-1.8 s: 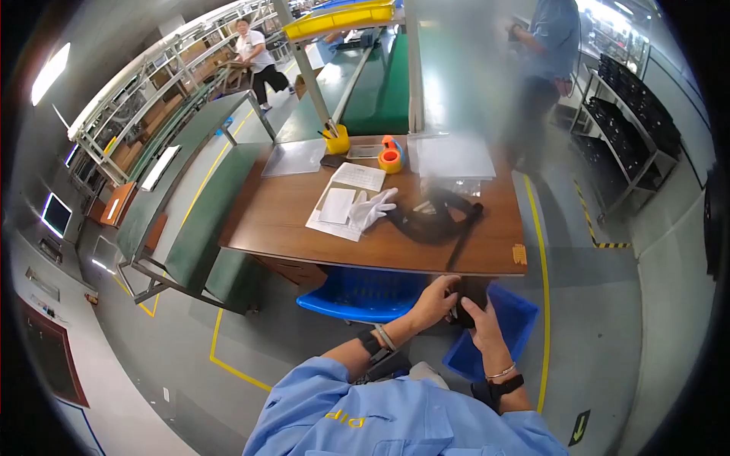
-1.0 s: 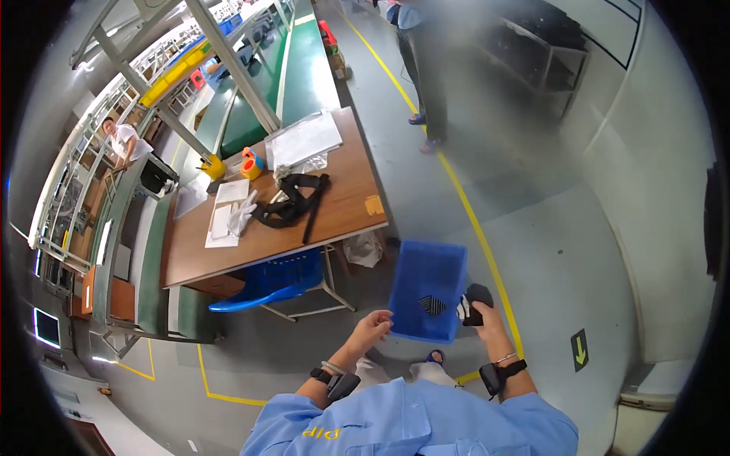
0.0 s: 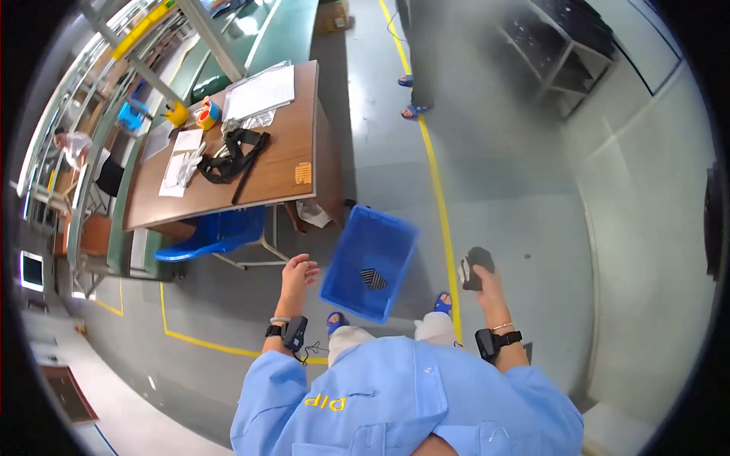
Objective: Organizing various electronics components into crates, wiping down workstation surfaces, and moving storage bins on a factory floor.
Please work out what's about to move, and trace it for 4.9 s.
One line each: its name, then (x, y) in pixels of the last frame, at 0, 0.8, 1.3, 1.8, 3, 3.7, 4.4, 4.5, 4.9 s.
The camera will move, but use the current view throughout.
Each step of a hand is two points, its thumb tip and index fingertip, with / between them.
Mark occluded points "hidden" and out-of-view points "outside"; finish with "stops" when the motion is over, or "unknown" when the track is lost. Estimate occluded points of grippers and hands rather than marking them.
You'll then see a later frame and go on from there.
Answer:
black wiping cloth: (476, 267) (502, 140) (485, 78) (404, 18) (280, 47) (265, 62) (283, 25) (274, 44) (288, 32)
left hand: (308, 261)/(310, 253) (351, 169)/(348, 166) (342, 72)/(340, 72) (318, 76)/(312, 78) (296, 79)/(285, 74) (297, 78)/(287, 77) (295, 83)/(283, 80) stops
right hand: (477, 266)/(474, 256) (502, 138)/(498, 135) (485, 75)/(481, 76) (404, 16)/(399, 18) (285, 45)/(280, 46) (272, 60)/(271, 62) (286, 26)/(287, 27) (282, 44)/(282, 45) (296, 32)/(294, 32)

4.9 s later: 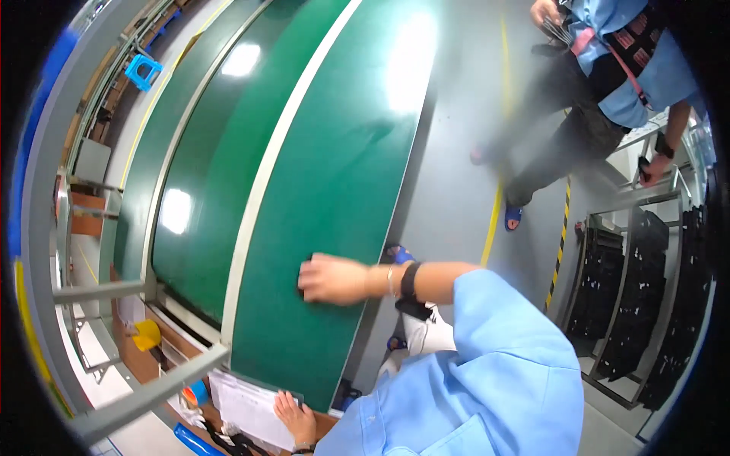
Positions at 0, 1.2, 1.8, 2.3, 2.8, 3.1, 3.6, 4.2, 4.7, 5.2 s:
black wiping cloth: (306, 280) (364, 37) (367, 152) (314, 332) (276, 144) (276, 320) (352, 404) (351, 430) (349, 440) (349, 440)
black fabric strap: (341, 397) (341, 397) (341, 397) (341, 397) (341, 397) (341, 397) (341, 397) (341, 397) (341, 397) (378, 382)
left hand: (303, 407)/(288, 395) (323, 330)/(299, 327) (309, 318)/(289, 306) (311, 374)/(290, 371) (326, 375)/(303, 371) (330, 376)/(308, 374) outside/(383, 455) outside (413, 450)/(411, 447) (405, 448)/(403, 444)
right hand: (322, 297)/(318, 295) (368, 39)/(363, 37) (367, 151)/(356, 137) (317, 335)/(305, 337) (271, 153)/(266, 145) (269, 345)/(254, 346) (338, 430)/(330, 424) (343, 441)/(343, 434) (361, 388)/(356, 382) (377, 374)/(372, 371)

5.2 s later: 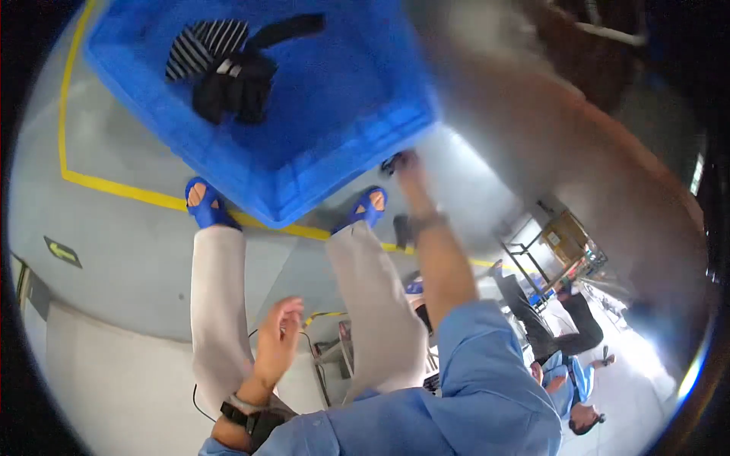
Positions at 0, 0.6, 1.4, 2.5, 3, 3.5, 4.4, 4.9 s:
black fabric strap: (394, 164) (670, 372) hidden hidden hidden hidden hidden hidden
left hand: (295, 316)/(299, 301) (233, 410)/(238, 394) unknown
right hand: (400, 158)/(406, 148) (661, 389)/(674, 372) unknown

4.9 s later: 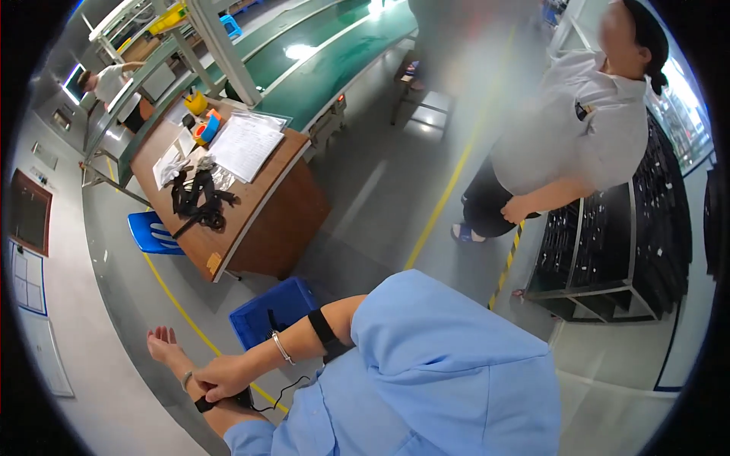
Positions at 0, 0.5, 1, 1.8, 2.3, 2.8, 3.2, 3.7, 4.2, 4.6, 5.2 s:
black wiping cloth: (277, 332) (277, 332) (277, 332) (277, 332) (277, 332) (301, 320) (294, 313) (294, 317) (265, 319) (246, 318) (225, 315)
black-and-white striped cloth: (270, 342) (270, 342) (270, 342) (270, 342) (270, 342) (295, 323) (291, 318) (290, 321) (263, 319) hidden hidden
left hand: (153, 329)/(151, 322) (195, 315)/(194, 311) (252, 399)/(255, 399) (284, 381)/(287, 380) (280, 340)/(265, 334) (303, 326)/(299, 326) (307, 317)/(301, 313) (290, 323)/(297, 318) (264, 318)/(267, 311) (249, 303)/(248, 296) (238, 305)/(240, 298)
right hand: (211, 399)/(206, 388) (228, 400)/(224, 392) (355, 298)/(353, 300) (319, 331)/(309, 314) (282, 328)/(265, 321) (307, 319)/(303, 313) (293, 315)/(297, 311) (292, 318)/(293, 316) (261, 321)/(260, 317) (243, 319)/(240, 319) (225, 317)/(227, 317)

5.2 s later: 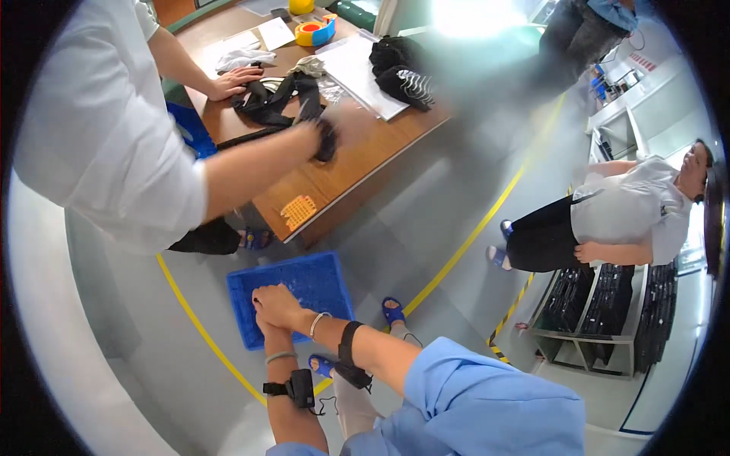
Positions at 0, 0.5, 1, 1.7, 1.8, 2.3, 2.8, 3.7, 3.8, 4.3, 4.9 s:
black wiping cloth: (260, 301) (261, 300) (265, 310) (266, 311) (267, 313) (345, 281) (516, 178) (564, 77) (559, 76) (474, 54) (467, 40)
black-and-white striped cloth: hidden hidden hidden (266, 315) (267, 304) (349, 287) (511, 191) (564, 79) (560, 77) (473, 60) (455, 74)
left hand: (272, 284)/(280, 277) (267, 313)/(275, 306) (265, 309)/(273, 300) (244, 309)/(252, 305) (248, 309)/(258, 302) (293, 284)/(291, 273) (457, 163)/(452, 158) (426, 98)/(422, 82) (419, 104)/(417, 87) (435, 72)/(433, 54) (411, 88)/(400, 74)
right hand: (256, 302)/(258, 301) (257, 299)/(260, 298) (258, 306)/(261, 306) (270, 292)/(273, 280) (257, 305)/(262, 291) (350, 270)/(338, 267) (527, 174)/(515, 168) (579, 75)/(568, 67) (575, 74)/(563, 70) (473, 57)/(473, 52) (466, 38)/(465, 34)

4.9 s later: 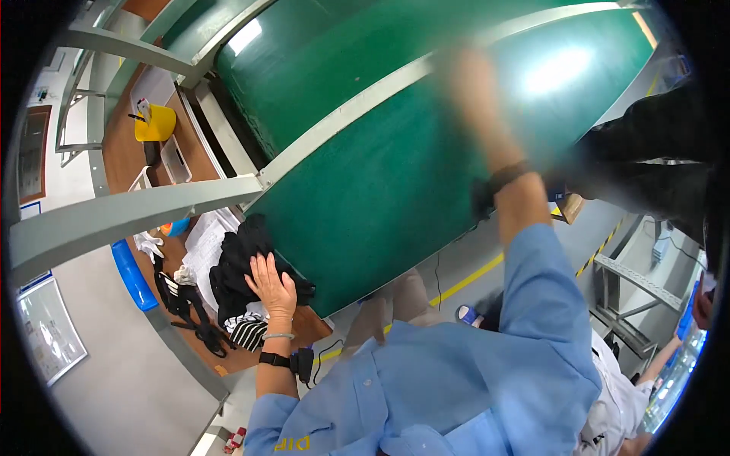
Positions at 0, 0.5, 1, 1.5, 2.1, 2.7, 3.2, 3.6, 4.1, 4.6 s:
black wiping cloth: (459, 68) (311, 264) (505, 115) (325, 251) (385, 228) (350, 126) (582, 82) (399, 194) (586, 89) (557, 76)
black-and-white striped cloth: (356, 244) (333, 254) (329, 262) (326, 270) (377, 245) (355, 133) (389, 166) (414, 193) (499, 124) (555, 78)
left hand: (283, 274)/(269, 253) (277, 277)/(269, 259) (270, 286)/(263, 270) (270, 277)/(262, 261) (273, 277)/(263, 262) (265, 284)/(255, 270) (262, 290)/(250, 284) (262, 277)/(250, 262) (346, 268)/(328, 247) (349, 265)/(332, 244)
right hand: (454, 66)/(455, 53) (315, 281)/(306, 274) (495, 106)/(503, 109) (337, 277)/(330, 271) (381, 251)/(381, 245) (339, 157)/(336, 136) (572, 72)/(577, 69) (413, 225)/(408, 209) (575, 86)/(580, 81) (551, 86)/(555, 75)

